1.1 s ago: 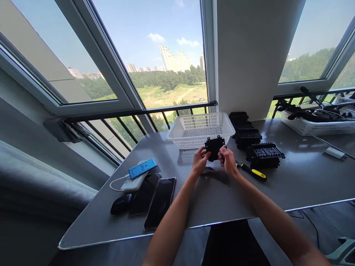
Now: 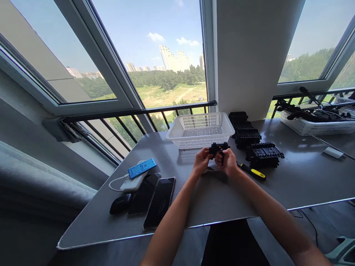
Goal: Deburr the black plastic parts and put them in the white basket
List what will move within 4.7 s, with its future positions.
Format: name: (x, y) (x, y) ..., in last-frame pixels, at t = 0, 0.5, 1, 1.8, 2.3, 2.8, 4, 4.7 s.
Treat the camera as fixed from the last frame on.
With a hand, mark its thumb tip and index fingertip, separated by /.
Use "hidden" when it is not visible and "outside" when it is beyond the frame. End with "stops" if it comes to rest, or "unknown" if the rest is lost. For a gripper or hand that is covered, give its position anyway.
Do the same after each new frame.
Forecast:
black plastic plate part: (219, 149) (219, 148) (212, 145) (210, 145) (212, 145) (215, 147) stops
blue-handled deburring tool: (222, 158) (221, 159) (225, 151) (229, 151) (233, 150) (238, 149) stops
left hand: (214, 155)/(212, 153) (214, 155)/(212, 153) (209, 150)/(207, 147) (206, 149)/(200, 145) (206, 147)/(201, 144) (202, 146)/(201, 149) stops
right hand: (222, 152)/(222, 157) (220, 152)/(220, 158) (216, 153)/(222, 156) (219, 150)/(225, 152) (223, 148)/(229, 151) (228, 146)/(234, 151) stops

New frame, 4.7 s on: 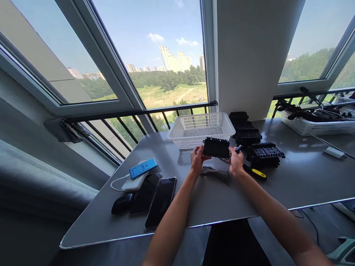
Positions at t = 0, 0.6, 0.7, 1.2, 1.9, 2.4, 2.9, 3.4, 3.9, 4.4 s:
blue-handled deburring tool: (239, 149) (238, 149) (238, 149) (238, 149) (238, 149) (239, 149) (239, 148) (233, 149) (229, 156) (231, 149)
left hand: (204, 146)/(203, 150) (204, 147)/(203, 149) (204, 146)/(203, 150) (204, 147)/(203, 150) (204, 146)/(204, 149) (206, 147)/(205, 148) (204, 148)/(206, 146) (198, 147)/(200, 146) (196, 146)/(198, 146) (201, 145)/(201, 140)
right hand: (229, 147)/(234, 152) (229, 146)/(234, 152) (229, 146)/(234, 152) (229, 146)/(234, 152) (229, 147)/(234, 152) (231, 147)/(235, 152) (231, 145)/(234, 150) (228, 144)/(229, 152) (225, 147)/(227, 153) (223, 149)/(227, 151)

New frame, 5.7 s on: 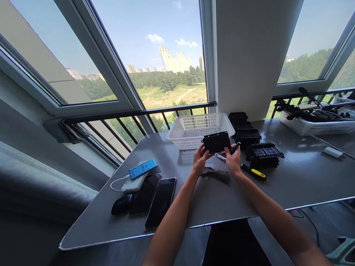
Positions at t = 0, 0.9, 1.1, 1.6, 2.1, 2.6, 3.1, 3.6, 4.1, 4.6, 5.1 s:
black plastic plate part: (216, 143) (213, 140) (216, 141) (222, 145) (223, 146) (221, 145) (218, 143) (218, 143) (215, 146) (214, 149) (204, 146)
blue-handled deburring tool: (234, 149) (223, 150) (218, 158) (220, 162) (220, 162) (221, 160) (227, 158) (227, 157) (231, 154) (233, 149) (224, 148)
left hand: (210, 150)/(208, 144) (208, 149)/(204, 146) (209, 150)/(206, 146) (214, 153)/(211, 150) (215, 153)/(212, 150) (213, 152)/(209, 149) (210, 150)/(207, 148) (210, 150)/(206, 148) (206, 150)/(203, 149) (202, 147)/(202, 144) (198, 149)/(192, 144)
right hand: (225, 147)/(230, 147) (218, 149)/(220, 153) (217, 148)/(216, 157) (217, 153)/(218, 160) (218, 154)/(219, 160) (220, 149)/(219, 158) (226, 149)/(227, 156) (228, 147)/(228, 156) (232, 142)/(229, 153) (224, 147)/(228, 151) (224, 149)/(220, 148)

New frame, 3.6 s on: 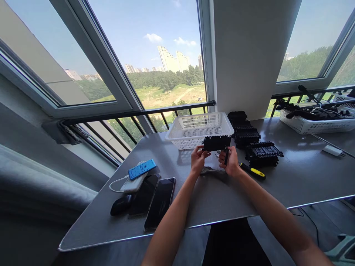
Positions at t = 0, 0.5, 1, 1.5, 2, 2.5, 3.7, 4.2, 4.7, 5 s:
black plastic plate part: (217, 143) (214, 146) (213, 149) (203, 146) (201, 144) (203, 145) (201, 145) (206, 150) (210, 150) (210, 150)
blue-handled deburring tool: (226, 157) (230, 154) (232, 148) (223, 148) (211, 164) (215, 165) stops
flat file with yellow and black handle: (243, 166) (243, 166) (243, 166) (243, 166) (243, 166) (243, 166) (225, 134) (214, 151) stops
left hand: (209, 150)/(205, 148) (205, 150)/(202, 149) (201, 147)/(201, 144) (197, 149)/(191, 143) (194, 148)/(189, 143) (196, 148)/(190, 143) (194, 148)/(188, 147) (199, 150)/(194, 148) (204, 150)/(198, 147) (204, 149)/(198, 147)
right hand: (227, 147)/(227, 155) (231, 142)/(229, 152) (223, 147)/(227, 151) (223, 149)/(219, 148) (211, 166)/(209, 163) (243, 166)/(239, 159) (232, 142)/(227, 144) (215, 150)/(220, 154) stops

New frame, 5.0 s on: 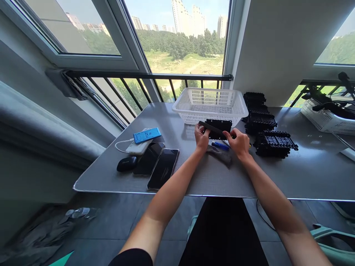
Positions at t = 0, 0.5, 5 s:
black plastic plate part: (218, 129) (216, 127) (223, 118)
flat file with yellow and black handle: (222, 133) (222, 131) (242, 125)
right hand: (224, 132)/(230, 137) (222, 132)/(229, 126) (230, 125)/(232, 130)

